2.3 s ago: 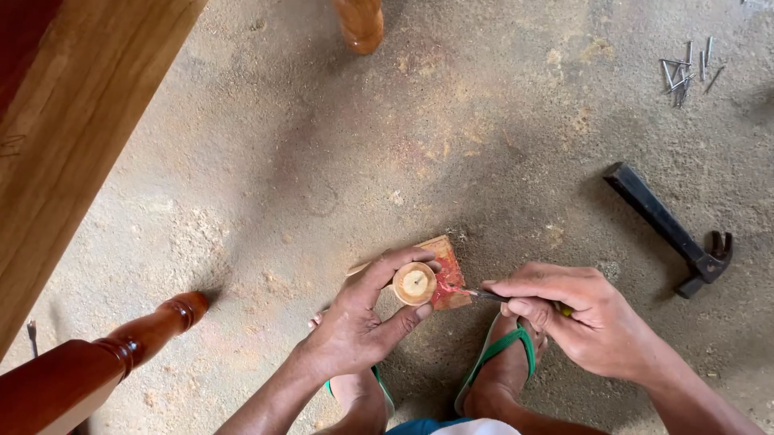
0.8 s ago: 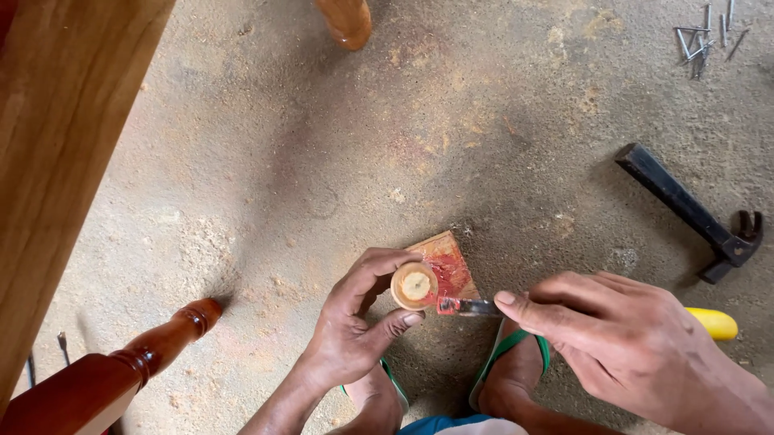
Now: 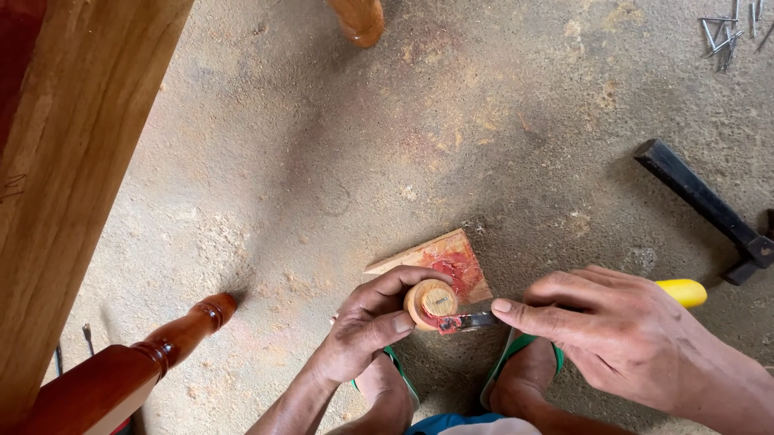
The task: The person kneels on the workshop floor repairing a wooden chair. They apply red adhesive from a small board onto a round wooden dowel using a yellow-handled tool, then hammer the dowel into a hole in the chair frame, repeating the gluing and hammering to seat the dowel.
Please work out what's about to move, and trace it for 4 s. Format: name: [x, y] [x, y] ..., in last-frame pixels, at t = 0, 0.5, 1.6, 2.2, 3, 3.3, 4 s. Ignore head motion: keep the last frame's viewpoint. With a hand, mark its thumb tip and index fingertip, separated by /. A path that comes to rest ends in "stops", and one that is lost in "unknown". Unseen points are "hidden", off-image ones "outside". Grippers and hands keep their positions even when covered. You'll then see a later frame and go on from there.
turned wooden dowel: [428, 304] [421, 305] [375, 253] [419, 277] [417, 281] [423, 279] [436, 290]
yellow-handled chisel: [578, 307] [604, 280] [563, 286] [522, 300] [555, 322] [569, 307] [571, 292]
left hand: [413, 323]/[441, 278] [397, 318]/[435, 279] [375, 270]/[380, 232] [432, 308]/[421, 254] [438, 308]/[412, 267] [431, 308]/[423, 251] [430, 314]/[434, 265]
right hand: [547, 335]/[500, 309] [568, 308]/[520, 278] [517, 289]/[494, 266] [507, 305]/[488, 284] [515, 331]/[483, 294] [538, 331]/[492, 301] [543, 323]/[495, 292]

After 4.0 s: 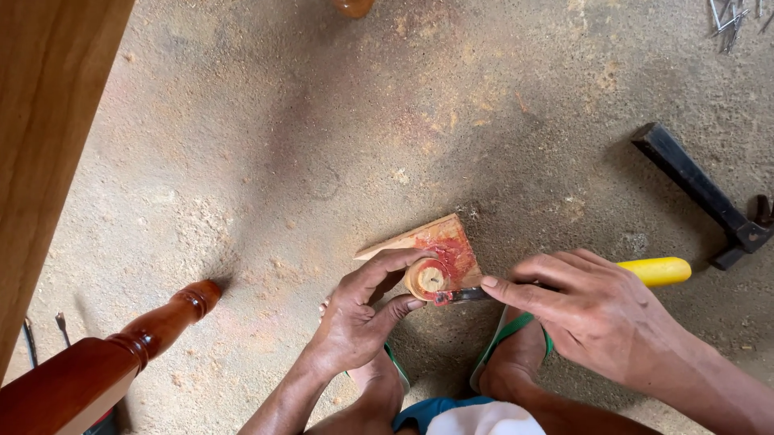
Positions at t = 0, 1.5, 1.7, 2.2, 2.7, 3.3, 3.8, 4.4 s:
turned wooden dowel: [426, 280] [418, 275] [403, 258] [360, 244] [370, 241] [408, 281] [408, 280] [414, 279]
yellow-handled chisel: [566, 283] [574, 282] [565, 291] [543, 256] [555, 273] [537, 286] [543, 308] [550, 297]
left hand: [419, 305]/[425, 255] [414, 299]/[420, 251] [404, 285]/[400, 240] [375, 252]/[364, 233] [382, 263]/[372, 228] [425, 311]/[404, 267] [432, 311]/[407, 266] [427, 309]/[409, 263]
right hand: [535, 314]/[487, 283] [536, 309]/[492, 275] [538, 313]/[491, 288] [506, 273]/[480, 252] [511, 270]/[493, 255] [501, 297]/[478, 273] [495, 312]/[472, 285] [514, 315]/[474, 286]

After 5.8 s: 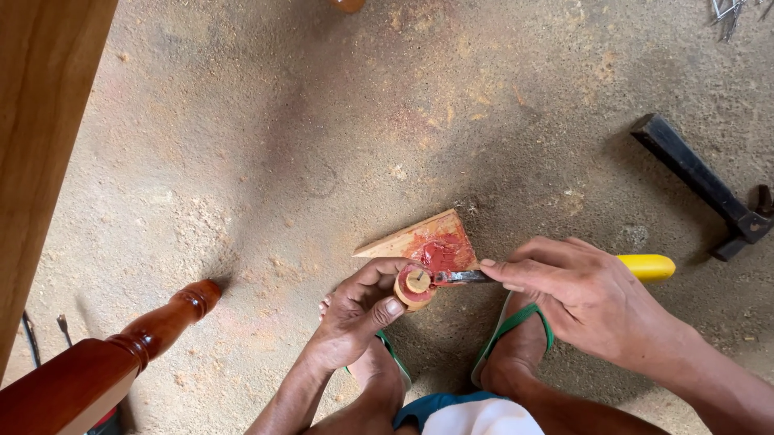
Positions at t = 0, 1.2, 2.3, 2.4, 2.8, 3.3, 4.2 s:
turned wooden dowel: [414, 288] [408, 270] [400, 272] [399, 273] [395, 274] [376, 252] [388, 259]
yellow-handled chisel: [554, 272] [544, 289] [551, 279] [553, 277] [551, 271] [553, 271] [567, 267]
left hand: [404, 305]/[413, 266] [417, 297]/[410, 246] [415, 291]/[408, 247] [413, 291]/[408, 248] [401, 290]/[406, 257] [373, 260]/[373, 244] [396, 275]/[394, 248]
right hand: [527, 292]/[485, 263] [497, 296]/[474, 267] [520, 293]/[487, 262] [517, 296]/[483, 267] [514, 304]/[473, 267] [517, 283]/[492, 257] [526, 290]/[495, 260]

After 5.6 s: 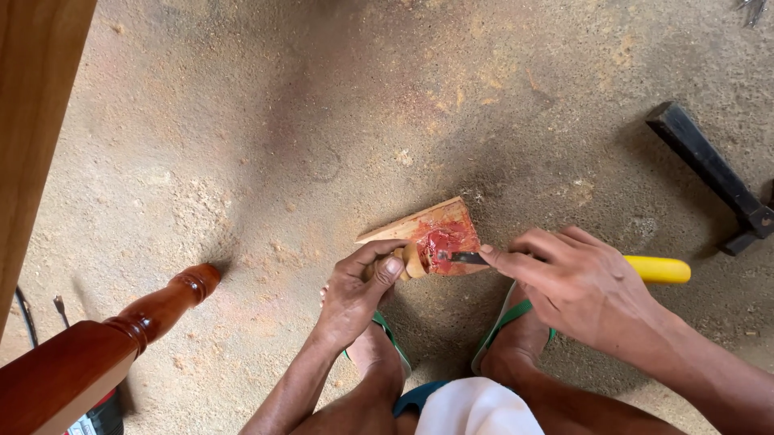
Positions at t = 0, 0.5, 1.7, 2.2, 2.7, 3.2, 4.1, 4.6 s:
turned wooden dowel: [402, 260] [401, 260] [401, 273] [392, 249] [397, 251] [403, 261] [412, 273] [407, 263]
yellow-handled chisel: [566, 263] [558, 264] [540, 259] [559, 258] [544, 262] [560, 249] [554, 241] [564, 256]
left hand: [400, 265]/[407, 248] [407, 273]/[407, 243] [375, 253]/[408, 266] [378, 252]/[396, 254] [390, 264]/[393, 241] [383, 255]/[404, 247] [397, 266]/[416, 259] [392, 259]/[410, 249]
right hand: [521, 288]/[486, 255] [508, 289]/[472, 253] [509, 280]/[472, 261] [519, 269]/[495, 244] [503, 268]/[484, 246] [518, 262]/[495, 242] [518, 275]/[480, 251] [514, 282]/[481, 250]

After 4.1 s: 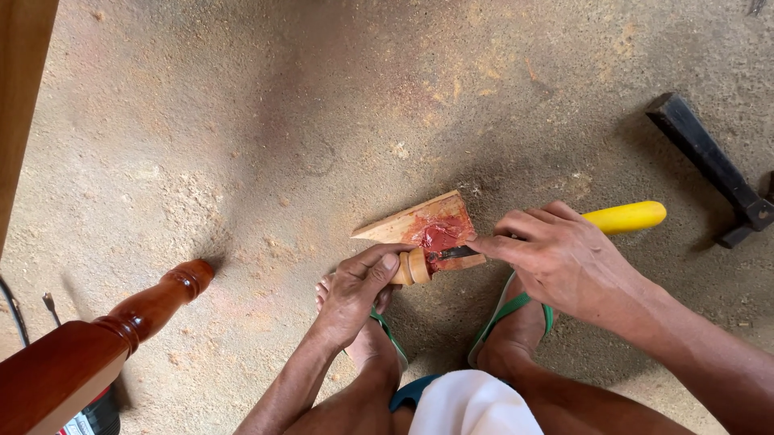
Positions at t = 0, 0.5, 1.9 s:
turned wooden dowel: [408, 267] [403, 257] [378, 237]
yellow-handled chisel: [551, 233] [561, 248] [541, 269]
left hand: [393, 260]/[412, 253] [388, 253]/[406, 243] [354, 241]/[385, 232]
right hand: [515, 268]/[477, 244] [511, 275]/[478, 243] [498, 271]/[478, 247]

